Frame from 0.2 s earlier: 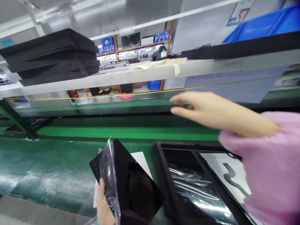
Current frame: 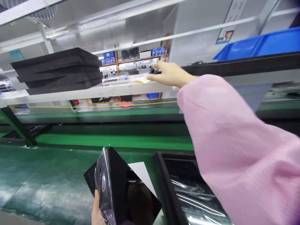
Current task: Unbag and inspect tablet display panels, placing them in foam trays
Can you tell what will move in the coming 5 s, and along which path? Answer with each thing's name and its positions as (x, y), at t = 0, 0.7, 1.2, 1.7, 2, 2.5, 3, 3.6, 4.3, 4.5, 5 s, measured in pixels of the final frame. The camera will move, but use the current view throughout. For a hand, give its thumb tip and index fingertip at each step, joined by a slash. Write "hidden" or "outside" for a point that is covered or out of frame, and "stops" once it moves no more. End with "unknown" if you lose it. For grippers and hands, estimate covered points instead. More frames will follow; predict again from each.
black tablet display panel: (123, 189) (121, 195) (126, 194) (130, 193) (133, 193) (161, 189) (160, 187) (158, 187) (161, 188) (167, 187) (172, 188)
yellow sheet of red stickers: (143, 80) (166, 160) (172, 176) (171, 178) (173, 181) (182, 173) (186, 174) (186, 176) (184, 184) (190, 184) (198, 186)
clear plastic film: (104, 186) (103, 184) (108, 182) (113, 180) (116, 179) (139, 169) (139, 168) (138, 167) (141, 169) (148, 171) hidden
left hand: (100, 190)/(112, 186) (97, 187)/(104, 183) unknown
right hand: (149, 80)/(152, 71) (188, 176)/(177, 176) (167, 176)/(164, 164) (161, 174)/(162, 160) (170, 174)/(169, 161) (181, 167)/(176, 162) (183, 168)/(180, 167) (184, 168)/(183, 169) (188, 168)/(190, 170) (204, 157)/(208, 160) (188, 144)/(188, 145)

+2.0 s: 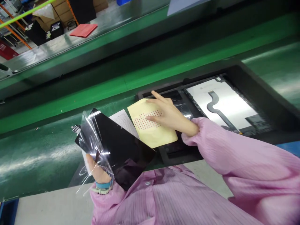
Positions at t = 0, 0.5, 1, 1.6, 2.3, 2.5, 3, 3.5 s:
black tablet display panel: (115, 149) (140, 134) (139, 133) (137, 133) (140, 133) (146, 131) (150, 132) (148, 132)
yellow sheet of red stickers: (151, 123) (161, 116) (165, 117) (165, 119) (161, 120) (167, 119) (175, 121) (173, 119)
clear plastic film: (94, 147) (116, 125) (115, 125) (114, 125) (118, 125) (124, 125) hidden hidden
left hand: (86, 151)/(95, 143) (109, 133)/(117, 127) (108, 132)/(118, 128) (107, 134)/(118, 128) (110, 132)/(119, 129) (113, 131)/(126, 130) (129, 135)/(135, 132) (132, 139)/(133, 130)
right hand: (147, 118)/(145, 103) (160, 110)/(154, 103) (162, 110)/(158, 108) (163, 110)/(161, 110) (168, 108)/(169, 109) (193, 89)/(197, 90) (174, 77)/(173, 76) (150, 91)/(149, 93)

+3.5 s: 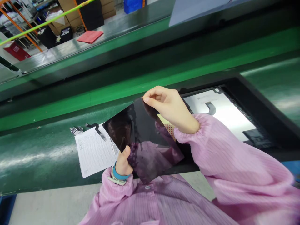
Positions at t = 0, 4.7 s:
left hand: (127, 145)/(130, 135) (57, 157)/(61, 153)

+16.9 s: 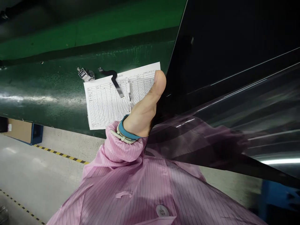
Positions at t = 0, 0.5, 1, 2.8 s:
tablet display panel with silver back: hidden (207, 91) (198, 70) (279, 44)

